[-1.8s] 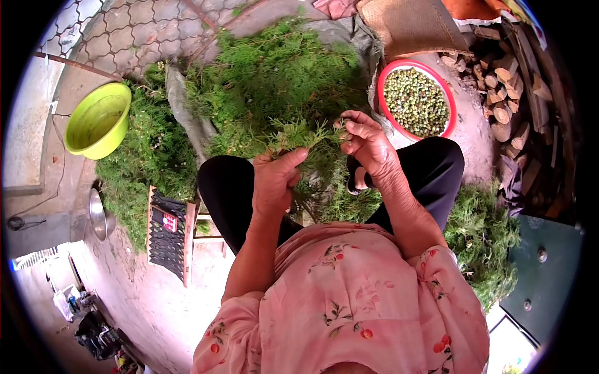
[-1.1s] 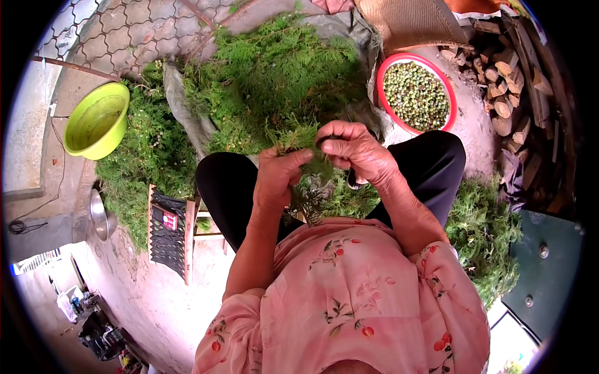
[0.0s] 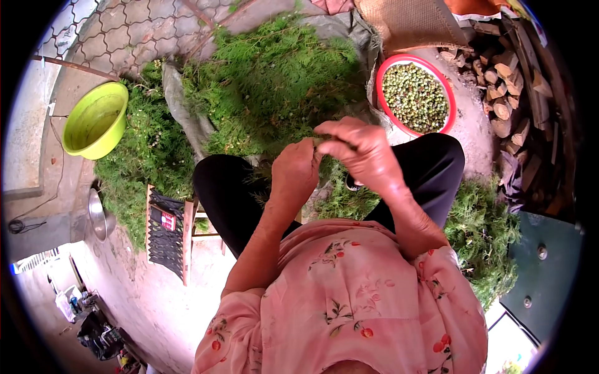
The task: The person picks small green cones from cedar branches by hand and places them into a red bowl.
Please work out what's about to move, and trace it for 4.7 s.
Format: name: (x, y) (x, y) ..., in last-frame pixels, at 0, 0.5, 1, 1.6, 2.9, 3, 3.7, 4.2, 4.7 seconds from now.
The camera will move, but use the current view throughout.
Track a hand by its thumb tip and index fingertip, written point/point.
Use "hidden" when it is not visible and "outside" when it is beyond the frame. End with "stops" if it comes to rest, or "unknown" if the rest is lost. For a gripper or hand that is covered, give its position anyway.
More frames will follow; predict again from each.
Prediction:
green cedar branch: (314, 164) (321, 155) (315, 136) (322, 156) (322, 161) (323, 161) (325, 157) (326, 143) (319, 143)
handful of small green cones: hidden hidden (352, 118) hidden hidden hidden hidden hidden (373, 118)
left hand: (322, 151)/(313, 150) (322, 147)/(321, 141) (307, 135)/(309, 143) (304, 146)/(304, 158) (310, 153)/(314, 162) (311, 155)/(314, 164) (320, 158)/(320, 168) (323, 145)/(323, 158) (304, 138)/(308, 149)
right hand: (321, 147)/(319, 127) (335, 128)/(327, 130) (363, 108)/(350, 108) (338, 132)/(336, 127) (338, 133)/(326, 138) (340, 134)/(326, 140) (328, 140)/(323, 133) (332, 120)/(329, 116) (375, 104)/(372, 102)

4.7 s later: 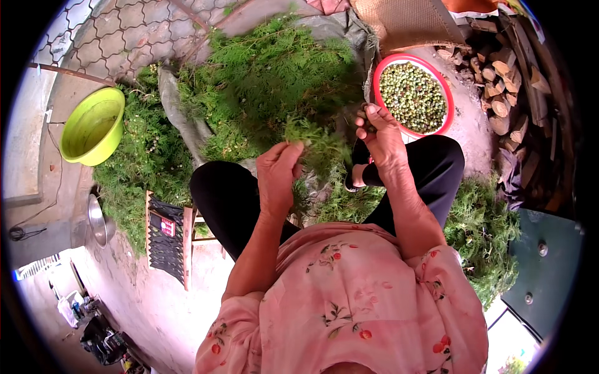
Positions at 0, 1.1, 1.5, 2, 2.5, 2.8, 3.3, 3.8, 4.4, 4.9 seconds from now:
green cedar branch: (314, 150) (304, 140) (289, 143) (287, 146) (291, 155) (291, 162) (292, 164) (290, 169) (291, 165) (278, 146)
handful of small green cones: (368, 122) (423, 101) (436, 97) hidden hidden hidden hidden hidden hidden hidden
left hand: (298, 145)/(303, 156) (281, 139)/(289, 144) (258, 127)/(266, 135) (244, 123)/(252, 135) (251, 134)/(254, 143) (243, 134)/(249, 157) (246, 136)/(257, 148) (234, 140)/(237, 149) (242, 135)/(256, 146) (216, 136)/(224, 149)
right hand: (370, 107)/(367, 105) (357, 117)/(353, 117) (450, 81)/(441, 77) (397, 98)/(390, 100) (317, 140)/(312, 130) (319, 135)/(316, 129) (332, 126)/(330, 123) (329, 130)/(311, 136) (376, 108)/(372, 112) (423, 92)/(418, 89)

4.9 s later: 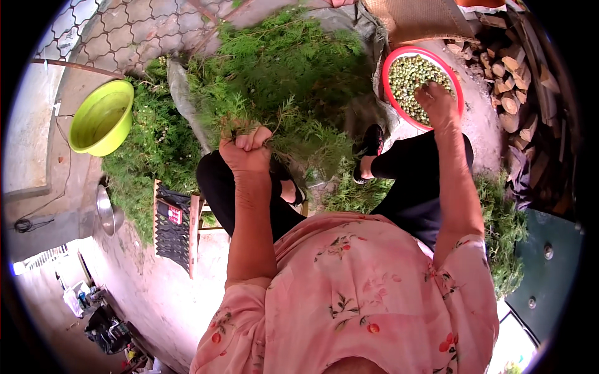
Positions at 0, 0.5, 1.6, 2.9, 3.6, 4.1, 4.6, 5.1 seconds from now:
green cedar branch: (285, 133) (276, 119) (327, 116) (526, 265) hidden hidden hidden hidden
green cedar branch: hidden hidden hidden hidden hidden (301, 124) (299, 113) (273, 60)
left hand: (224, 122)/(232, 135) (240, 118)/(253, 117) (344, 150)/(343, 144) (323, 152)/(325, 152) (248, 94)/(251, 93) (241, 76)/(246, 76) (247, 78)/(252, 77) (283, 104)/(288, 103)
right hand: (433, 84)/(428, 81) (307, 144)/(306, 123) (356, 101)/(346, 100) (510, 269)/(509, 265) (452, 101)/(447, 94) (372, 153)/(373, 155) (347, 146)/(350, 151) (332, 107)/(332, 109)

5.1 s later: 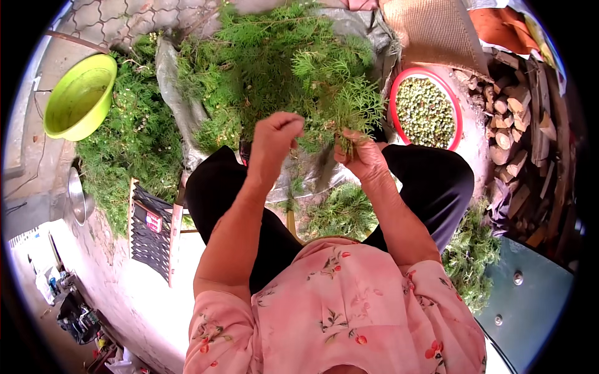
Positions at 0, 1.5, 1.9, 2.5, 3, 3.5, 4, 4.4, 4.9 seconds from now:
green cedar branch: (339, 98) (326, 190) (341, 198) (349, 210) (349, 202) (352, 199) (358, 210) (355, 215) (366, 219)
left hand: (297, 122)/(301, 119) (309, 150)/(309, 145) (313, 153)/(318, 152) (325, 168)/(330, 166) (314, 160)/(319, 162) (316, 157)/(326, 167) (331, 169)/(330, 179) (330, 168)/(325, 179) (339, 182)/(325, 187)
right hand: (345, 128)/(343, 130) (347, 143)/(345, 130) (350, 145)/(346, 142) (338, 161)/(337, 149) (352, 158)/(351, 144) (334, 170)/(331, 157) (377, 145)/(372, 143) (348, 167)/(347, 156) (394, 137)/(390, 142)

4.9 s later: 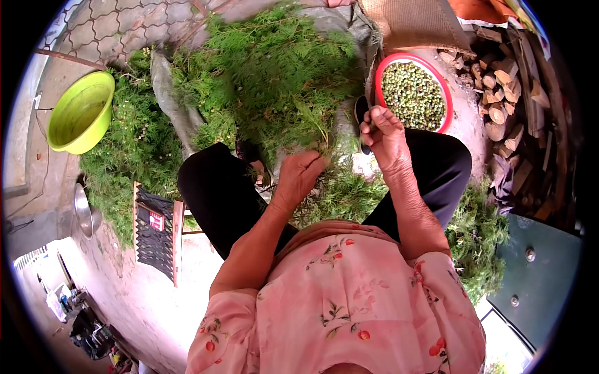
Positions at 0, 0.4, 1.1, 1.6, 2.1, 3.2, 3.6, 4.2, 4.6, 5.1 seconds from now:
green cedar branch: (316, 142) (325, 146) (329, 147) (333, 151) (323, 146) (296, 141) (307, 141) stops
left hand: (326, 160)/(314, 167) (327, 163)/(322, 164) (331, 163)/(321, 168) (336, 171)/(326, 175) (325, 158)/(329, 168) (284, 141)/(297, 133) (317, 149)/(320, 148) (311, 147)/(314, 145) (313, 148)/(314, 147) (321, 152)/(322, 149)
right hand: (375, 111)/(372, 116) (338, 149)/(329, 144) (337, 141)/(332, 144) (344, 140)/(337, 135) (334, 146)/(331, 138) (331, 137)/(328, 135) (340, 128)/(338, 130) (341, 129)/(331, 128) (330, 138)/(332, 131) (349, 126)/(349, 125)

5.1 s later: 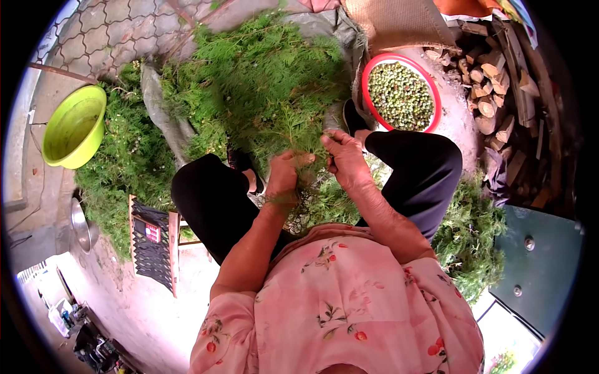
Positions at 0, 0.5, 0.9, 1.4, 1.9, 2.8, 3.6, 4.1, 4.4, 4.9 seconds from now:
green cedar branch: (295, 145) (281, 144) (268, 145) (274, 150) (304, 117) (514, 163) hidden hidden hidden hidden
green cedar branch: hidden hidden hidden hidden hidden hidden (279, 134) (279, 134) (272, 129) (255, 55)
left hand: (310, 157)/(310, 154) (276, 142)/(280, 144) (249, 135)/(261, 128) (247, 131)/(262, 129) (269, 130)/(282, 131) (259, 138)/(261, 137) (184, 80)/(190, 79) (173, 74)/(181, 71) (176, 73)/(184, 70) (242, 51)/(252, 55)
right hand: (337, 130)/(336, 128) (415, 86)/(423, 83) (457, 91)/(449, 91) (308, 168)/(303, 161) (322, 143)/(317, 135) (499, 168)/(498, 177) (353, 116)/(353, 110) (282, 136)/(286, 135) (290, 130)/(290, 125) (267, 61)/(257, 50)

